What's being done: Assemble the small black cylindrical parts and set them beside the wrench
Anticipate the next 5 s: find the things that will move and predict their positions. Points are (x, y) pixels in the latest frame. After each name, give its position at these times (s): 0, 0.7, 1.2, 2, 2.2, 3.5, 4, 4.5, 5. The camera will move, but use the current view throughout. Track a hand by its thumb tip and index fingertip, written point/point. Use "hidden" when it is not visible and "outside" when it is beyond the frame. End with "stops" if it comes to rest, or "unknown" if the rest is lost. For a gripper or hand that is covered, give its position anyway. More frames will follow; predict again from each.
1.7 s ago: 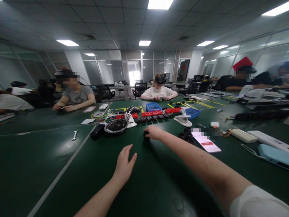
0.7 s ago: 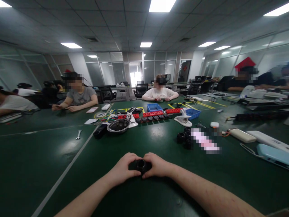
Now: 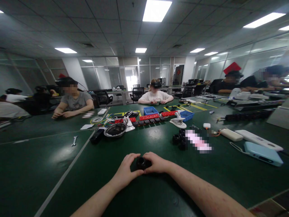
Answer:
right hand: (144, 175)/(142, 163) (144, 174)/(141, 164) (139, 173)/(143, 161) (139, 180)/(143, 163) (145, 181)/(142, 168) (155, 165)/(159, 162) (183, 159)/(183, 160) (183, 162)/(182, 162) (183, 163)/(182, 162)

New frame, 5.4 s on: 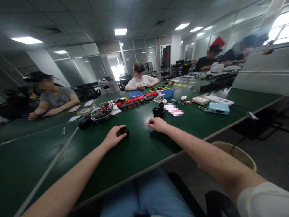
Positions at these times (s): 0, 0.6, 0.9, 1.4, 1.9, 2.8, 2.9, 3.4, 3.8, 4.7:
small black cylindrical part: (124, 131) (120, 130) (121, 130) (120, 130) stops
left hand: (126, 133)/(126, 126) (121, 133)/(122, 126) (121, 133)/(121, 126) stops
right hand: (148, 125)/(149, 126) (125, 135)/(121, 132) (121, 138)/(124, 130) (123, 136)/(123, 131) (124, 137)/(121, 130) (122, 138)/(123, 132) (121, 139)/(121, 130) (122, 139)/(122, 132) (122, 138)/(119, 132) (123, 137)/(121, 133)

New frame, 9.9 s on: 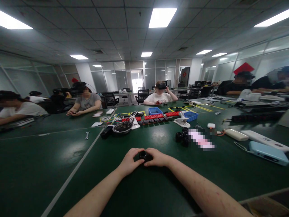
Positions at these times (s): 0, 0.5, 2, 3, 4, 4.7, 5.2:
right hand: (144, 168)/(143, 155) (141, 165)/(146, 156) (142, 162)/(146, 151) (143, 166)/(143, 153) (147, 164)/(141, 155) (147, 164)/(145, 158) (143, 164)/(147, 154)

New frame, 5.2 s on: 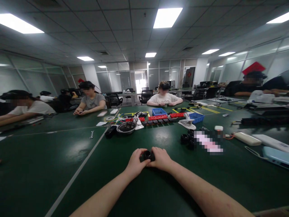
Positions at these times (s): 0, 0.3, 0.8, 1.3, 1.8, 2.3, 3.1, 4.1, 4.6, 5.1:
right hand: (147, 165)/(151, 155) (153, 166)/(149, 159) (147, 167)/(151, 156) (150, 167)/(151, 159) (154, 168)/(149, 159) (148, 169)/(151, 156) (150, 169)/(150, 156) (152, 166)/(149, 158) (149, 168)/(153, 160) (148, 167)/(152, 158)

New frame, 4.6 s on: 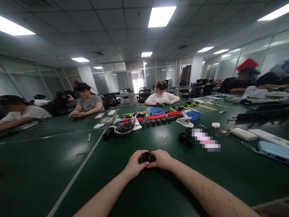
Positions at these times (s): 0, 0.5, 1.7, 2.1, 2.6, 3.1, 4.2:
right hand: (148, 168)/(152, 160) (147, 168)/(151, 159) (150, 167)/(145, 157) (149, 169)/(150, 160) (152, 167)/(143, 153) (149, 169)/(148, 157) (153, 169)/(146, 160)

